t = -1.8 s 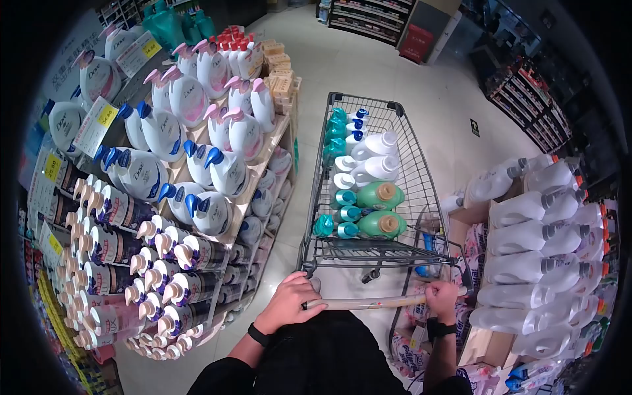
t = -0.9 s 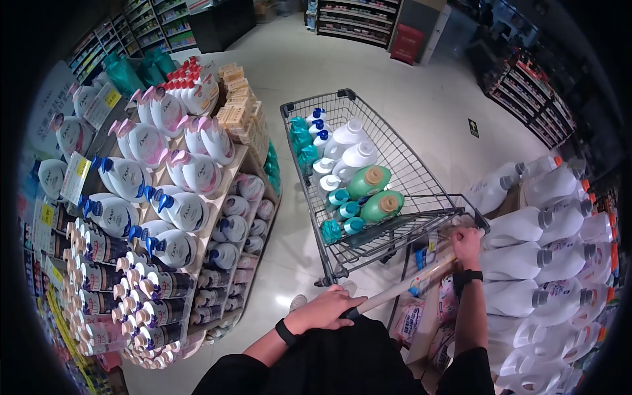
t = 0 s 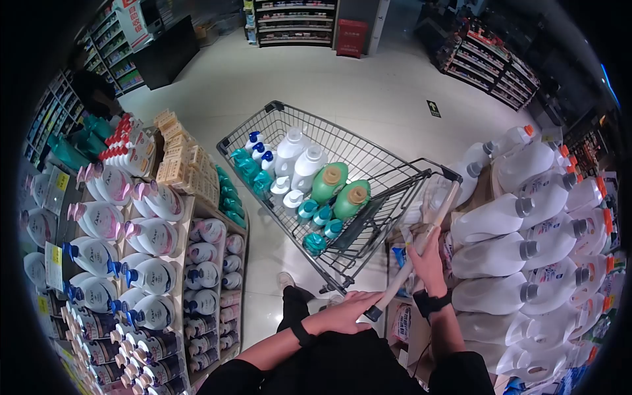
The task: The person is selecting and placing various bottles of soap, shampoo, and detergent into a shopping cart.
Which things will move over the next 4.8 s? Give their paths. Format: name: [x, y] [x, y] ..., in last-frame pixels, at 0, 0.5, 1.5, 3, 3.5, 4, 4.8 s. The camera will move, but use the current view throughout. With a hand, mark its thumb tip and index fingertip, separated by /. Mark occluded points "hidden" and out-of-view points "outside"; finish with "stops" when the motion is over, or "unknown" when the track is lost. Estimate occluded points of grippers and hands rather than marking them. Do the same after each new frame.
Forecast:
metal shopping cart: [321, 193] [326, 188] [333, 183] [328, 201] [333, 216] [335, 212] [341, 203]
purple and white LUX pump bottle: [156, 346] [156, 346] [156, 346] [156, 346] [156, 346] [160, 366] [148, 379]
left hand: [370, 325]/[387, 295] [292, 217]/[290, 208] [302, 232]/[306, 211] [284, 275]/[282, 250] [192, 350]/[191, 348] [139, 378]/[133, 378] [121, 387]/[115, 384]
right hand: [410, 249]/[440, 228] [395, 273]/[406, 263] [436, 238]/[447, 238] [316, 259]/[327, 257] [312, 274]/[330, 288] [316, 274]/[327, 276] [165, 368]/[152, 354]

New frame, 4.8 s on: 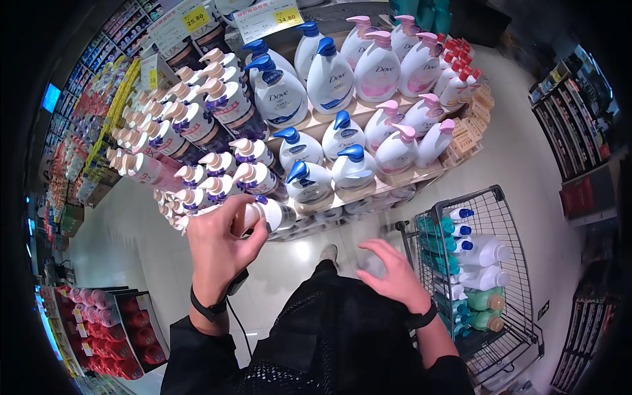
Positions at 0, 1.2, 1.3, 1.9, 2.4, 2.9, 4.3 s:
purple and white LUX pump bottle: [267, 214] [467, 269] [466, 268] [466, 267] [480, 255] [446, 219] [432, 241]
left hand: [263, 222]/[256, 204] [546, 281]/[543, 271] [548, 275]/[544, 268] [534, 257]/[530, 251] [518, 268]/[522, 240] [518, 272]/[515, 241] [488, 246]/[507, 269]
right hand: [353, 268]/[357, 240] [502, 322]/[505, 286] [495, 329]/[500, 287] [499, 324]/[498, 287] [514, 301]/[511, 272] [499, 290]/[519, 276] [463, 322]/[487, 306]

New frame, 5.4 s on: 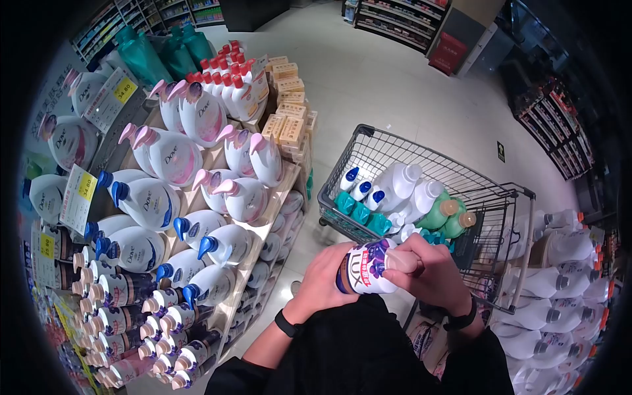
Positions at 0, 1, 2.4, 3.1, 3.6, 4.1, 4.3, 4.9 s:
purple and white LUX pump bottle: [369, 269] [375, 177] hidden [380, 183] stops
purple and white LUX pump bottle: [199, 353] [199, 353] [201, 383] [213, 360] [243, 318] [243, 319] [241, 317] [244, 308]
left hand: [363, 289]/[359, 242] [298, 305]/[291, 305] [201, 378]/[191, 394] [172, 394]/[164, 366] [193, 341]/[230, 312] [192, 342]/[231, 314] [189, 339]/[229, 313] [193, 322]/[229, 302]
right hand: [391, 269]/[405, 253] [382, 161]/[386, 161] [276, 315]/[278, 311] outside/[221, 380] [278, 365]/[231, 362] [283, 365]/[237, 362] [277, 362]/[236, 360] [273, 348]/[234, 352]

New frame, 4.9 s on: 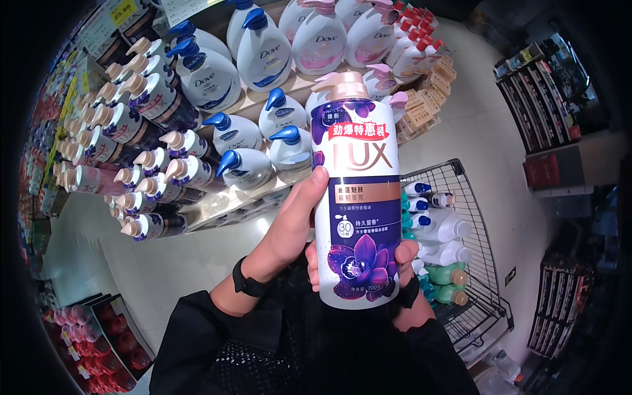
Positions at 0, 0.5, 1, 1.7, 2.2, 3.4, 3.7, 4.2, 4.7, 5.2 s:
purple and white LUX pump bottle: [357, 199] [349, 189] [315, 212] [321, 215] [322, 212] [372, 175] [419, 207] [458, 225] [479, 178] [457, 177]
left hand: [317, 167]/[357, 181] [370, 217]/[347, 162] [294, 253]/[360, 186] [306, 232]/[359, 189] [293, 199]/[359, 180] [380, 207]/[383, 163] [402, 234]/[422, 181] [434, 245]/[457, 210] [373, 205]/[365, 192] [321, 236]/[314, 233]
right hand: [408, 256]/[314, 235] [321, 252]/[352, 190] [326, 309]/[318, 249] [327, 301]/[319, 248] [326, 302]/[322, 244] [401, 236]/[410, 209] [483, 219]/[503, 188] [472, 237]/[481, 221] [489, 185]/[496, 180] [465, 177]/[471, 173]

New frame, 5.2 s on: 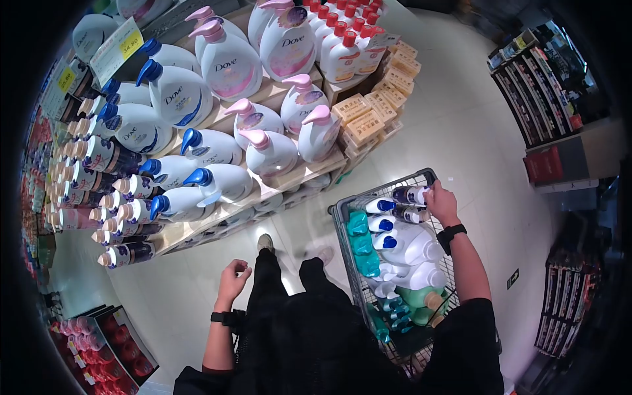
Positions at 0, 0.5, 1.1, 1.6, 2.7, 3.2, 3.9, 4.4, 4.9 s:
purple and white LUX pump bottle: [130, 254] [130, 254] [130, 254] [129, 249] [153, 291] [208, 277] [250, 279] [247, 290] [225, 279]
left hand: [249, 269]/[245, 265] [237, 292]/[233, 292] [168, 294]/[164, 295] [126, 235]/[120, 243] [101, 352]/[100, 288] [96, 321]/[170, 285] [144, 302]/[241, 285] [141, 321]/[233, 292] [117, 298]/[198, 275]
right hand: [424, 194]/[433, 189] [410, 199]/[419, 192] [421, 213]/[424, 213] [310, 265]/[317, 263] [149, 361]/[128, 300] [173, 374]/[184, 315] [203, 377]/[214, 318] [206, 388]/[213, 329] [179, 368]/[190, 312]

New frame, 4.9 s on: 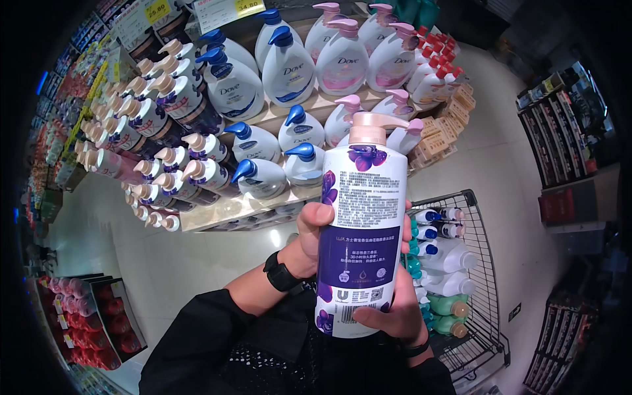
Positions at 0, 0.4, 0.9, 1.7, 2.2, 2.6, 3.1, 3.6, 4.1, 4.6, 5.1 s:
purple and white LUX pump bottle: [361, 234] [312, 223] [291, 228] [346, 235] [360, 236] [360, 239] [364, 234] [405, 201] [494, 236] [522, 243] [502, 207]
left hand: [324, 211]/[408, 203] [284, 196]/[377, 193] [264, 197]/[355, 195] [304, 192]/[360, 187] [318, 181]/[375, 183] [321, 183]/[374, 184] [332, 181]/[375, 186] [393, 248]/[402, 192] [438, 268]/[470, 247] [484, 269]/[501, 250] [437, 239]/[439, 224]
right hand: [352, 315]/[357, 252] [313, 300]/[325, 247] [297, 302]/[317, 244] [427, 293]/[307, 271] [426, 293]/[313, 264] [423, 293]/[315, 265] [421, 298]/[321, 260] [388, 254]/[416, 221] [483, 271]/[501, 239] [513, 259]/[518, 250] [501, 211]/[504, 209]

